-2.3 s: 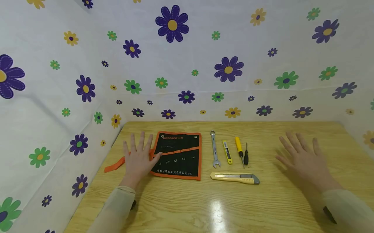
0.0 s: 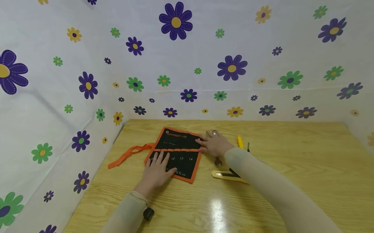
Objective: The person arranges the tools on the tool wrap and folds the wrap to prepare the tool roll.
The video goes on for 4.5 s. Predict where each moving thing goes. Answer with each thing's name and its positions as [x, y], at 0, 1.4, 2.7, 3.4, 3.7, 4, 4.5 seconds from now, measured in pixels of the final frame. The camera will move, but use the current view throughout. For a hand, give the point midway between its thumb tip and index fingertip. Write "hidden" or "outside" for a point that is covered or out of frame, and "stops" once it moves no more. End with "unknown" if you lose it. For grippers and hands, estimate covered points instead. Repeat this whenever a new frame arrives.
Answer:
right hand: [197, 144] [199, 166] [204, 171] [236, 172] [237, 176] [237, 177] [231, 171]

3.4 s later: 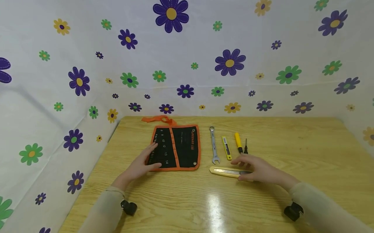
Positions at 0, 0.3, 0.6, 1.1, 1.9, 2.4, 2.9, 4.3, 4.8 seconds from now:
pale yellow utility knife: [231, 173] [232, 172] [231, 173] [227, 169] [203, 158] [197, 160] [191, 161] [183, 162] [183, 161]
right hand: [234, 170] [235, 173] [234, 174] [229, 168] [206, 157] [201, 159] [194, 160] [179, 162] [181, 160]

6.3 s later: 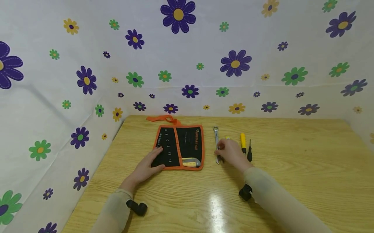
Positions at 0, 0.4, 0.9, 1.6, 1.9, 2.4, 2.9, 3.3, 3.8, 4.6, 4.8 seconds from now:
silver combination wrench: [217, 144] [216, 144] [216, 142] [215, 140] [216, 137] [207, 142] [203, 150] [201, 151] [199, 150] stops
right hand: [216, 149] [217, 149] [217, 152] [219, 149] [219, 140] [214, 144] [211, 148] [210, 147] [206, 145] stops

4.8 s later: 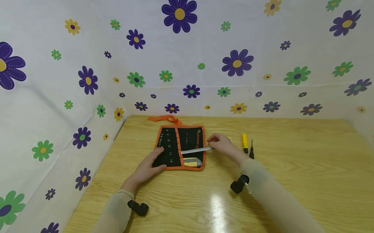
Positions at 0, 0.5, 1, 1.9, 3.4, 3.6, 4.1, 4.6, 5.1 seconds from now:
silver combination wrench: [200, 150] [201, 151] [203, 151] [193, 152] [189, 152] stops
right hand: [208, 143] [216, 150] [219, 151] [208, 152] [199, 151] [198, 151] [197, 153] [199, 152] [225, 146]

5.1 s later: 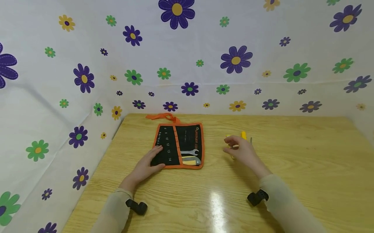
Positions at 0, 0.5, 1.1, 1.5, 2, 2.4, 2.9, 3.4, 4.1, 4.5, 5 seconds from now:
small yellow blade case: [231, 148] [231, 146] [230, 145] [223, 147] [219, 145] [208, 146] [196, 144] [193, 144] [187, 144] [185, 144] [182, 144]
right hand: [224, 144] [230, 147] [231, 150] [229, 148] [224, 145] [214, 146] [203, 143] [199, 143] [194, 143] [191, 142] [184, 142]

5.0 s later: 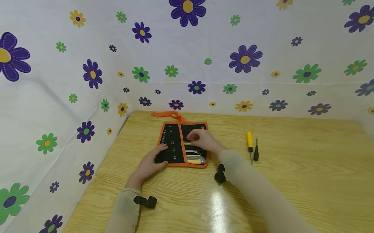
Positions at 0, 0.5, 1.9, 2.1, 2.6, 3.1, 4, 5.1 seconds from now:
yellow-handled screwdriver: [250, 143] [250, 143] [250, 143] [250, 143] [250, 143] [250, 140] [248, 141] [235, 137]
right hand: [189, 141] [186, 140] [196, 144] [207, 145] [232, 151] [247, 147] [247, 145] [238, 140]

